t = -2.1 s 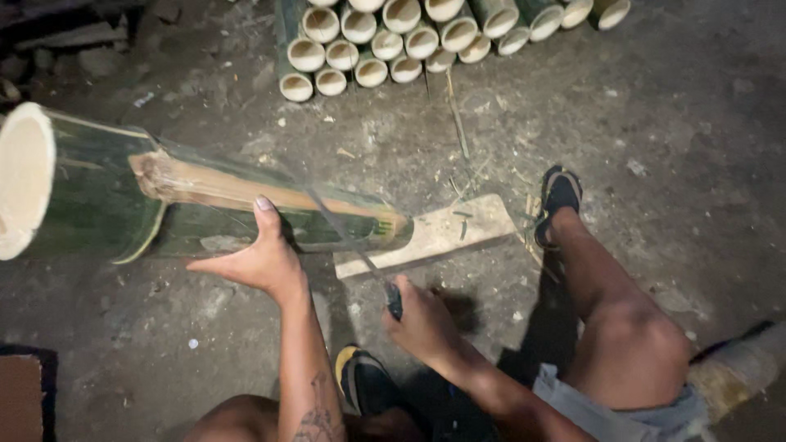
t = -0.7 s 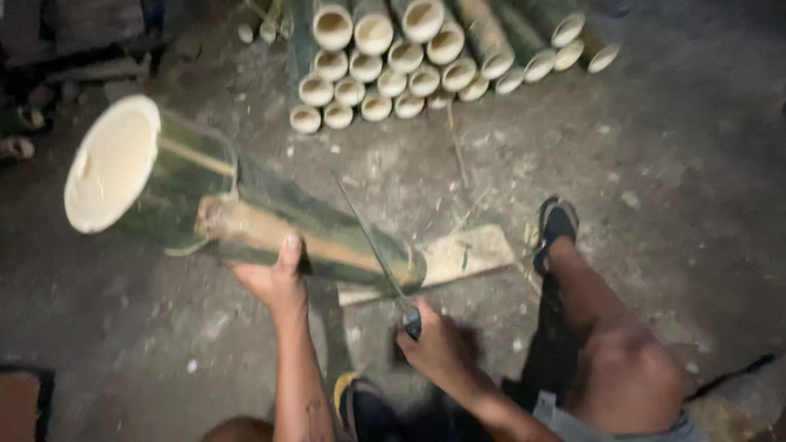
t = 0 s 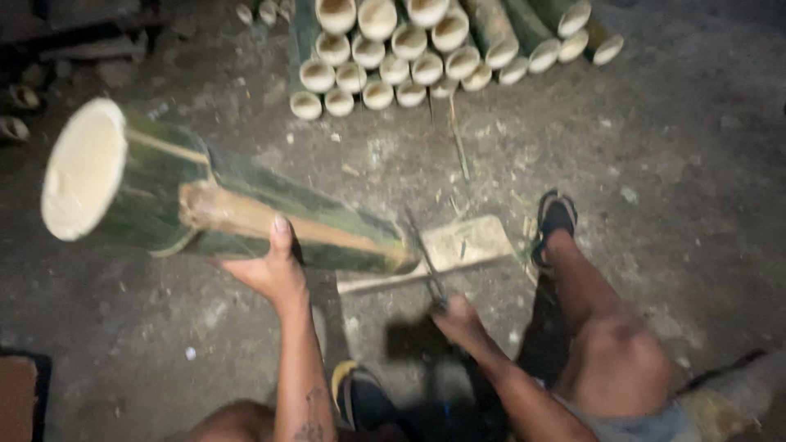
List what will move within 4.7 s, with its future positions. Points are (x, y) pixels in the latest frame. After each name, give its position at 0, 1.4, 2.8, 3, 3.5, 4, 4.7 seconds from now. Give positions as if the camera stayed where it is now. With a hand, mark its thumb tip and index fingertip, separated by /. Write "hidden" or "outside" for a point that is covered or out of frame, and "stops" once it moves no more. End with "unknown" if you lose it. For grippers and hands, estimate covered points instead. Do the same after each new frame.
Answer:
left hand: (279, 220)/(202, 233) (294, 227)/(238, 211) (282, 218)/(206, 220) (280, 213)/(197, 220) (265, 225)/(194, 234) (274, 236)/(228, 214) (278, 234)/(220, 218)
right hand: (422, 317)/(434, 301) (417, 314)/(422, 297) (401, 327)/(411, 313) (413, 312)/(425, 303) (431, 314)/(443, 310) (410, 324)/(420, 316) (408, 309)/(414, 303)

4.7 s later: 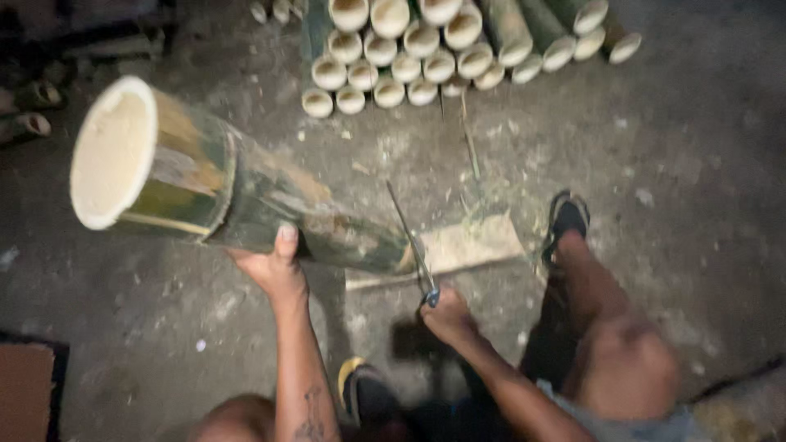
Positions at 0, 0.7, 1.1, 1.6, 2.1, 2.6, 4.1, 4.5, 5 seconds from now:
left hand: (289, 225)/(231, 208) (288, 218)/(229, 210) (269, 220)/(206, 216) (269, 227)/(199, 226) (273, 218)/(195, 223) (273, 222)/(210, 225) (292, 239)/(242, 212) (288, 238)/(238, 215) (302, 220)/(232, 233)
right hand: (417, 302)/(423, 296) (408, 320)/(417, 308) (406, 316)/(416, 298) (426, 311)/(434, 300) (428, 308)/(434, 298) (440, 323)/(443, 319) (422, 309)/(427, 304) (421, 308)/(430, 300) (438, 305)/(442, 305)

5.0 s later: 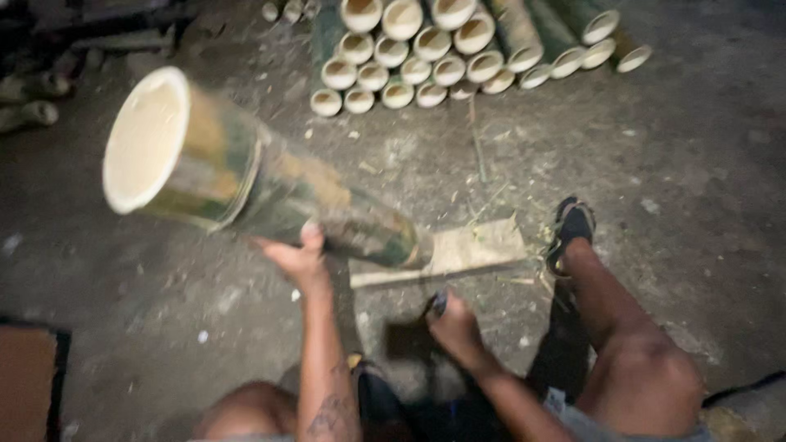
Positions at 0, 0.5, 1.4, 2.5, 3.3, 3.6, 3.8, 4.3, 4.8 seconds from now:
left hand: (312, 217)/(242, 227) (311, 206)/(253, 230) (291, 274)/(309, 310) (349, 252)/(311, 230) (366, 191)/(295, 159) (347, 111)/(270, 107) (355, 157)/(276, 165) (377, 249)/(337, 212) (341, 205)/(284, 193)
right hand: (440, 307)/(444, 307) (435, 324)/(443, 316) (450, 306)/(451, 310) (440, 269)/(445, 275) (450, 287)/(453, 289) (459, 306)/(465, 295) (456, 308)/(460, 289) (456, 307)/(459, 271) (446, 303)/(456, 280)

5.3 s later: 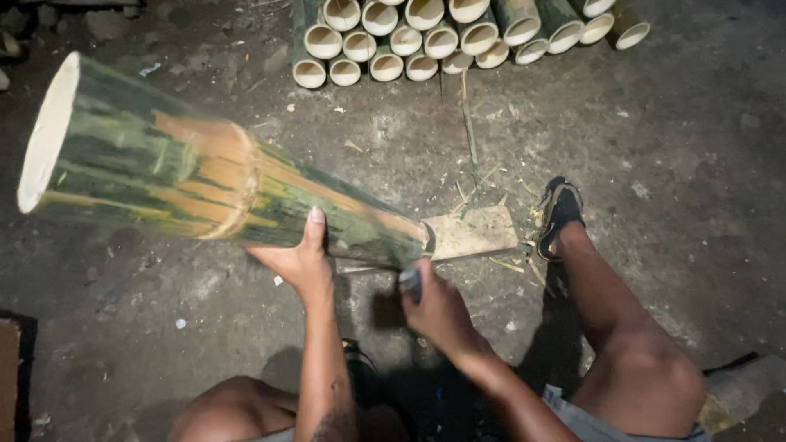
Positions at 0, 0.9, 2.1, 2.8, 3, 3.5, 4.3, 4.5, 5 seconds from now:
right hand: (416, 289)/(425, 268) (423, 279)/(426, 261) (428, 287)/(436, 270) (423, 290)/(430, 263) (423, 294)/(431, 266) (431, 283)/(435, 265) (444, 292)/(445, 274) (444, 302)/(444, 289) (441, 301)/(445, 294)

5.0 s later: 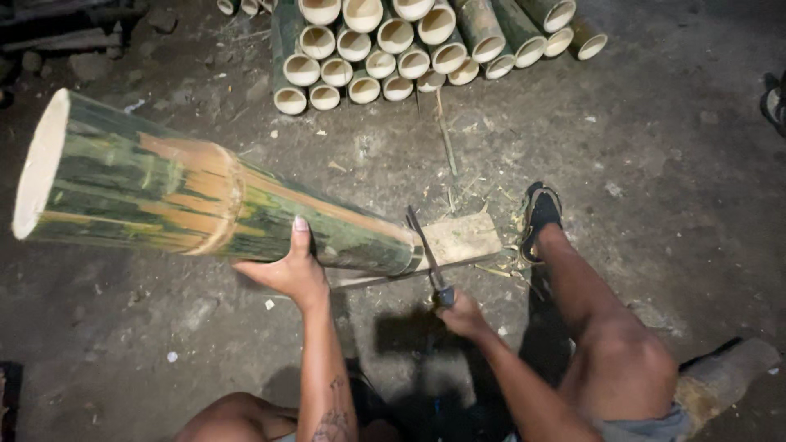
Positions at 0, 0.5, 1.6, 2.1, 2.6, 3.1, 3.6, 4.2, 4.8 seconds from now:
left hand: (300, 222)/(234, 232) (259, 235)/(211, 244) (276, 239)/(219, 237) (283, 230)/(212, 240) (282, 222)/(209, 236) (273, 223)/(207, 250) (271, 231)/(203, 260) (262, 243)/(209, 244) (252, 241)/(194, 249)
right hand: (433, 307)/(437, 300) (429, 300)/(435, 298) (401, 297)/(404, 282) (390, 309)/(395, 286) (411, 290)/(419, 279) (403, 291)/(408, 278) (427, 296)/(432, 293) (387, 311)/(390, 286) (402, 288)/(396, 270)

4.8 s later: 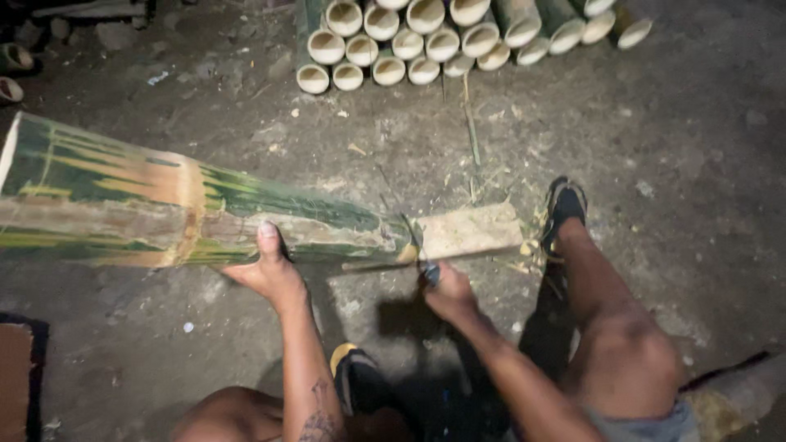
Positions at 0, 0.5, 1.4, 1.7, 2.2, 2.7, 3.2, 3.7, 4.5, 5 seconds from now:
left hand: (267, 228)/(209, 232) (274, 222)/(209, 232) (293, 204)/(217, 237) (288, 207)/(216, 259) (266, 218)/(217, 259) (255, 223)/(213, 267) (285, 231)/(226, 228) (298, 233)/(253, 213) (302, 227)/(252, 200) (291, 223)/(248, 208)
right hand: (417, 281)/(412, 262) (427, 292)/(431, 279) (416, 293)/(424, 262) (399, 305)/(408, 281) (397, 311)/(400, 285) (419, 291)/(427, 288) (454, 298)/(467, 292) (401, 307)/(417, 298) (414, 282)/(423, 281) (417, 287)/(425, 273)

